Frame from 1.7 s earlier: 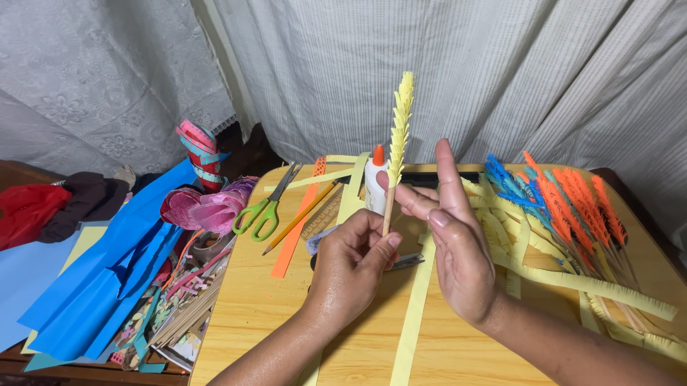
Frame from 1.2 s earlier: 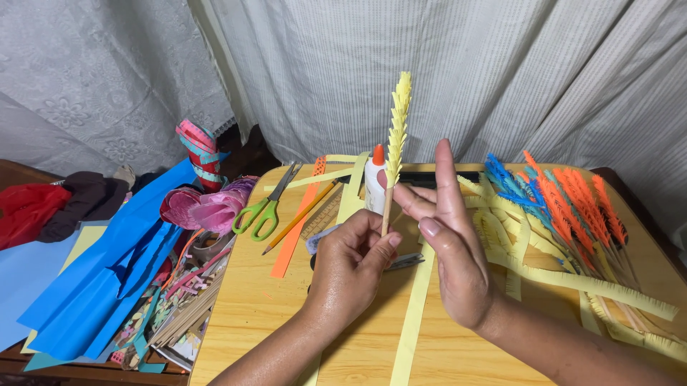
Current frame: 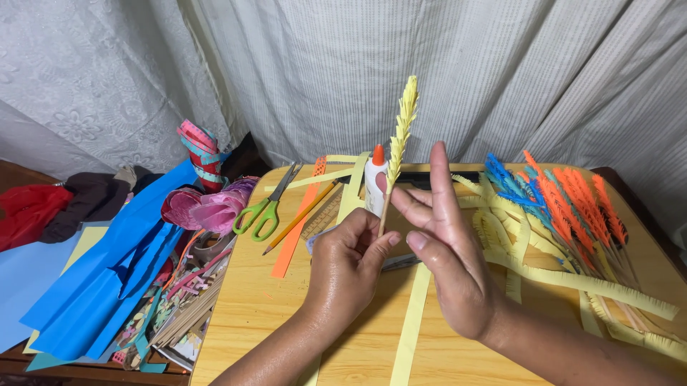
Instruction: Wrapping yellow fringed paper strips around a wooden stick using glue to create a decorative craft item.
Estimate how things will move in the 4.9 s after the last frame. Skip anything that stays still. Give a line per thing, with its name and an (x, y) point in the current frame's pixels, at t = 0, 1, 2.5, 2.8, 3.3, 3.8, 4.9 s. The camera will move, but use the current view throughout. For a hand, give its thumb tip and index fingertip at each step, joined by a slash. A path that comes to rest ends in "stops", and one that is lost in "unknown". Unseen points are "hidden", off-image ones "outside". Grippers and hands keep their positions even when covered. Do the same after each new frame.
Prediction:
yellow fringed paper stick: (398, 152) (390, 161) (385, 177) (426, 186) (453, 194) (454, 195) (478, 200)
orange fringed paper stick: hidden hidden hidden hidden (569, 220) (574, 215) (502, 208)
left hand: (397, 235)/(374, 251) (397, 239)/(406, 231) (409, 245)/(411, 237) (445, 255)/(449, 243) (460, 264)/(462, 258) (460, 267)/(461, 265) (471, 273)/(470, 267)
right hand: (420, 234)/(441, 150) (529, 113)/(505, 125) (678, 207)/(652, 221) (600, 225)/(591, 220) (575, 251)/(590, 259) (586, 238)/(600, 257) (488, 251)/(484, 243)

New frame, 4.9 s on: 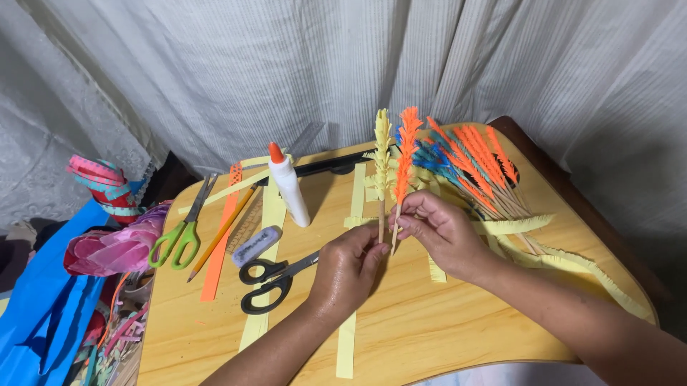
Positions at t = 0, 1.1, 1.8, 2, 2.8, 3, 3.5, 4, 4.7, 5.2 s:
orange fringed paper stick: (404, 176) (397, 179) (399, 178) (400, 178) (404, 177) (404, 177) (407, 179) (406, 177) (408, 173) (477, 102)
left hand: (389, 244)/(388, 238) (395, 243)/(390, 245) (396, 243)/(388, 246) (395, 244)/(387, 247) (395, 249)/(384, 251) stops
right hand: (400, 220)/(396, 212) (397, 230)/(388, 219) (396, 230)/(391, 218) (397, 230)/(392, 220) (396, 232)/(395, 218) (396, 231)/(396, 219) (395, 233)/(398, 220) (393, 234)/(395, 222) (392, 233)/(394, 221) (436, 187)/(444, 164)

